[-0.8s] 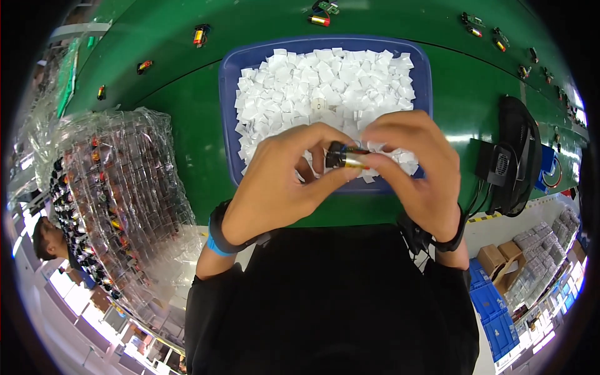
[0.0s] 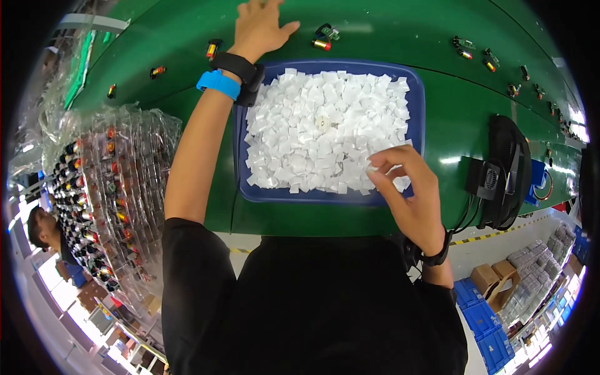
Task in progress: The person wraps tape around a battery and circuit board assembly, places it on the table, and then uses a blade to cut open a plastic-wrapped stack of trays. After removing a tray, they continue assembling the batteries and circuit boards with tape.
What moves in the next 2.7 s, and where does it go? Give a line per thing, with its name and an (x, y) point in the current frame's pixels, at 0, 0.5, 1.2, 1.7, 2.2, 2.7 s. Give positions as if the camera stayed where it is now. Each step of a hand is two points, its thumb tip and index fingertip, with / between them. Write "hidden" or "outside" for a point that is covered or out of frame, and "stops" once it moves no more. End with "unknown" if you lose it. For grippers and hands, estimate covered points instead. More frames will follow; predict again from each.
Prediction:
battery and circuit board assembly: (284, 72) (254, 39) stops
battery and circuit board assembly: (324, 37) (356, 85) (345, 148) (349, 145) (338, 163) (334, 163)
small white tape square: (373, 169) (386, 146) (353, 163) hidden hidden hidden
left hand: (298, 26)/(284, 14) (353, 89)/(356, 69) (339, 159)/(342, 155) (340, 152)/(342, 141) (331, 158)/(340, 151) (328, 173)/(337, 152)
right hand: (376, 174)/(376, 161) (388, 150)/(392, 134) (365, 172)/(365, 162) (367, 143)/(370, 131) (355, 176)/(355, 167) (356, 174)/(353, 165)

